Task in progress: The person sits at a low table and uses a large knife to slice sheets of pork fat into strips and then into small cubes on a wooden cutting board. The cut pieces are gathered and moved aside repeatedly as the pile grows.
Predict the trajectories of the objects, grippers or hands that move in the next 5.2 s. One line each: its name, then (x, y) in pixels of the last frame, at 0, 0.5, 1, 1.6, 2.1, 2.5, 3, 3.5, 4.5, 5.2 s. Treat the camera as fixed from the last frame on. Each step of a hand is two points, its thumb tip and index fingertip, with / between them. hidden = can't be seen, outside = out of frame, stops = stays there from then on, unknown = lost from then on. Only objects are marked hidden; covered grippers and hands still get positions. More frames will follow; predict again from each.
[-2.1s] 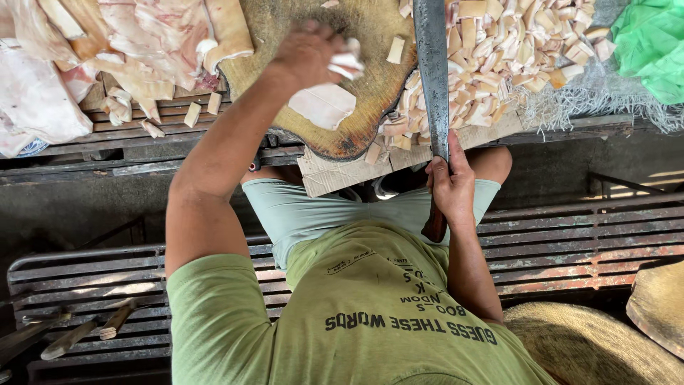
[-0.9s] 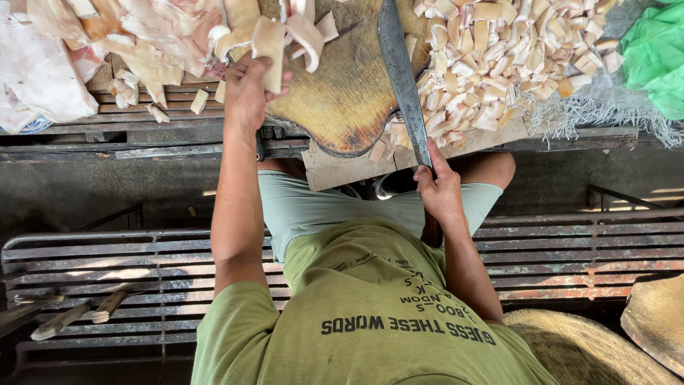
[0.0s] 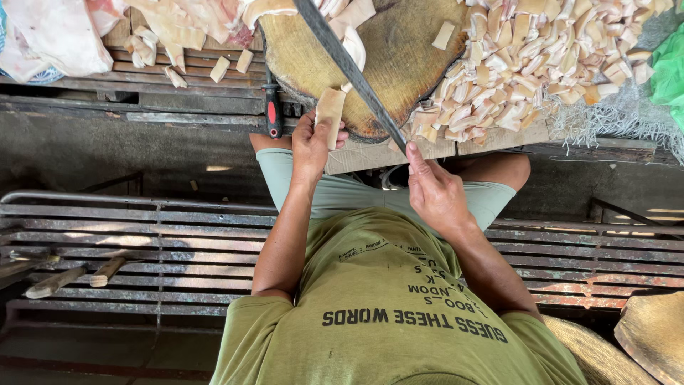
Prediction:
large knife with a dark wooden handle: (361, 86) (358, 94) (355, 104) (454, 81) (437, 80) (467, 70) (528, 74) (495, 64) (439, 66) (478, 66)
pork fat strip with tan skin: (330, 112) (307, 116) (285, 108) (406, 84) (403, 87) (418, 80) (419, 69) (410, 74) (407, 73) hidden
white pork fat strip: (353, 51) (353, 51) (353, 51) (353, 51) (353, 51) (353, 51) (353, 51) (353, 51) (384, 51) (405, 86)
left hand: (325, 118)/(328, 112) (299, 118)/(306, 114) (284, 116)/(288, 109) (394, 105)/(401, 81) (393, 105)/(395, 83) (409, 107)/(406, 72) (398, 94)/(397, 76) (397, 95)/(396, 77) (370, 90)/(360, 58) (371, 111)/(379, 84)
right hand: (411, 171)/(411, 140) (407, 179)/(405, 145) (404, 174)/(396, 142) (461, 157)/(474, 127) (452, 157)/(460, 121) (462, 150)/(474, 118) (503, 147)/(533, 124) (489, 150)/(510, 119) (457, 159)/(468, 125) (478, 154)/(497, 122)

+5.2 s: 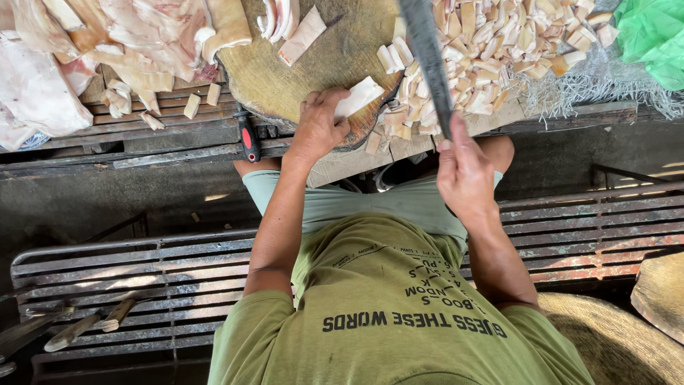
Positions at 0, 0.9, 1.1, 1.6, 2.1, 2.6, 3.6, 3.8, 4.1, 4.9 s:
large knife with a dark wooden handle: (432, 64) (373, 88) (412, 66) (405, 77) (377, 84) (418, 55) (409, 84) (436, 71) (373, 82) (409, 70)
flat pinkish pork fat strip: (302, 36) (302, 36) (302, 36) (302, 36) (302, 36) (309, 37) (368, 90) (368, 90) (363, 93) (357, 101)
left hand: (342, 123)/(346, 96) (347, 122)/(340, 100) (348, 120)/(341, 98) (350, 118)/(341, 97) (341, 118)/(331, 97) (301, 73)/(296, 50) (359, 111)/(352, 85) (359, 109)/(354, 83) (356, 111)/(350, 91) (350, 118)/(344, 103)
right hand: (449, 148)/(460, 115) (419, 159)/(415, 126) (437, 154)/(446, 124) (433, 160)/(441, 129) (421, 166)/(421, 133) (459, 124)/(454, 95) (427, 145)/(434, 112) (448, 147)/(460, 114) (420, 163)/(412, 126) (435, 155)/(442, 125)

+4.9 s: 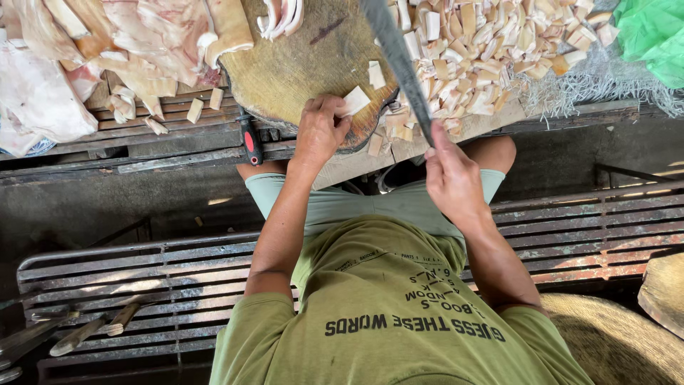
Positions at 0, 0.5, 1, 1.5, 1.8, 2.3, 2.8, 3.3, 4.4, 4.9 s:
large knife with a dark wooden handle: (404, 70) (392, 76) (366, 85) (403, 76) (414, 73) (426, 72) (386, 77) (368, 85) (390, 75) (395, 71)
curved white pork fat strip: (296, 16) (296, 16) (296, 16) (296, 16) (318, 7) (363, 90) (352, 99) (348, 106) hidden hidden
pork fat strip with a red patch: (285, 17) (285, 17) (285, 17) (285, 17) (299, 4) (298, 21) (298, 21) (298, 21) (297, 20) (338, 72)
left hand: (347, 118)/(340, 104) (351, 119)/(342, 104) (336, 120)/(320, 95) (302, 50)/(286, 20) (302, 34)/(301, 22) (342, 114)/(346, 102) (335, 122)/(342, 109) (334, 122)/(338, 111) (304, 51)/(289, 37) (330, 89)/(331, 66)
right hand: (433, 155)/(439, 124) (429, 162)/(431, 129) (414, 164)/(416, 131) (439, 150)/(442, 118) (440, 141)/(445, 111) (443, 143)/(452, 111) (428, 154)/(427, 121) (420, 161)/(413, 128) (434, 155)/(433, 123) (430, 151)/(432, 120)

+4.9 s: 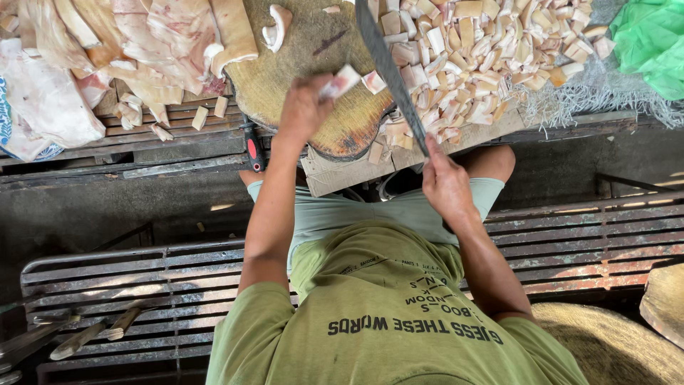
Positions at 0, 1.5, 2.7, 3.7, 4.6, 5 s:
large knife with a dark wooden handle: (395, 83) (369, 88) (405, 83) (389, 88) (349, 112) (363, 116)
pork fat strip with a red patch: (339, 83) (344, 116) hidden hidden hidden hidden
curled pork fat strip: (278, 28) (278, 28) (303, 26) (350, 112) (340, 117) (343, 118)
left hand: (332, 100)/(332, 78) (348, 135)/(327, 110) (297, 41)/(298, 22) (356, 125)/(344, 106) (333, 129)/(330, 114) (306, 122)/(309, 113)
right hand: (430, 162)/(432, 131) (411, 169)/(410, 142) (435, 151)/(437, 121) (426, 161)/(425, 127) (407, 177)/(398, 149) (420, 182)/(414, 156)

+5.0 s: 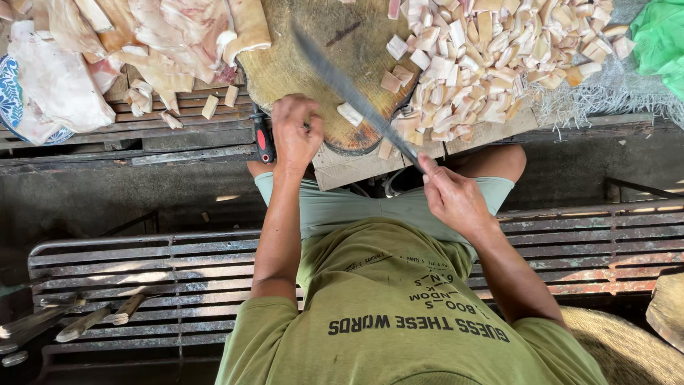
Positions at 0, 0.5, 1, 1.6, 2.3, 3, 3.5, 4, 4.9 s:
large knife with a dark wooden handle: (369, 112) (472, 30) (325, 42) stops
pile of pork fat cubes: (500, 60) (500, 60) (500, 60) (512, 6) outside outside outside outside outside
left hand: (313, 117)/(316, 108) (345, 106)/(345, 91) (359, 102)/(361, 69) (430, 90)/(440, 0) outside outside (441, 48)/(477, 12) outside outside
right hand: (426, 180)/(421, 153) (482, 98)/(490, 63) (389, 120)/(391, 108) (424, 105)/(468, 61) outside outside (471, 22)/outside outside (434, 63)/(451, 16)

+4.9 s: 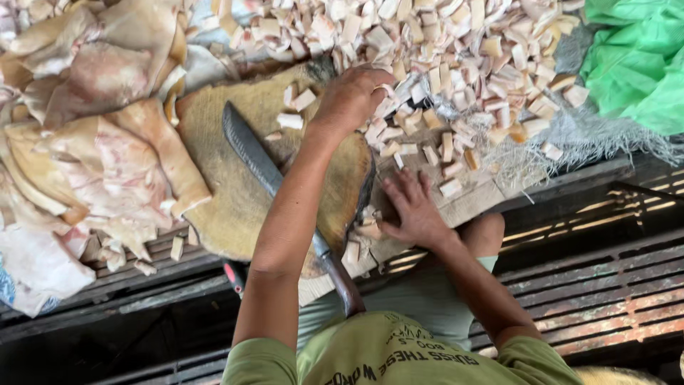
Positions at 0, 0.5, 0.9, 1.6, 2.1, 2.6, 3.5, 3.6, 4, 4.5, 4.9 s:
large knife with a dark wooden handle: (276, 184) (276, 184) (276, 184) (276, 184) (276, 184) (283, 205) (354, 205) (392, 192) (425, 196) (377, 212) (392, 209)
pile of pork fat cubes: (444, 53) (444, 53) (445, 62) (412, 15) (423, 330) stops
pork fat slab with a patch of pink meat: (96, 80) (96, 80) (96, 80) (96, 80) (96, 80) (128, 114) (184, 174) (224, 173) (327, 187) (317, 199) (327, 182)
left hand: (383, 90)/(388, 78) (368, 148)/(376, 130) (353, 115)/(317, 71) (316, 36)/(307, 5) (277, 135)/(276, 121) (189, 209)/(141, 199) (98, 249)/(105, 238) (133, 274)/(133, 256) (279, 246)/(281, 235) (274, 271)/(289, 256) (298, 246)/(287, 220)
right hand: (381, 217)/(387, 171) (350, 248)/(355, 229) (371, 135)/(380, 107) (330, 35)/outside (296, 42)/(288, 39) (296, 298)/(305, 266) (398, 289)/(414, 282) (423, 278)/(438, 272) (422, 299)/(425, 297) (402, 301)/(409, 295) (404, 296)/(404, 285)

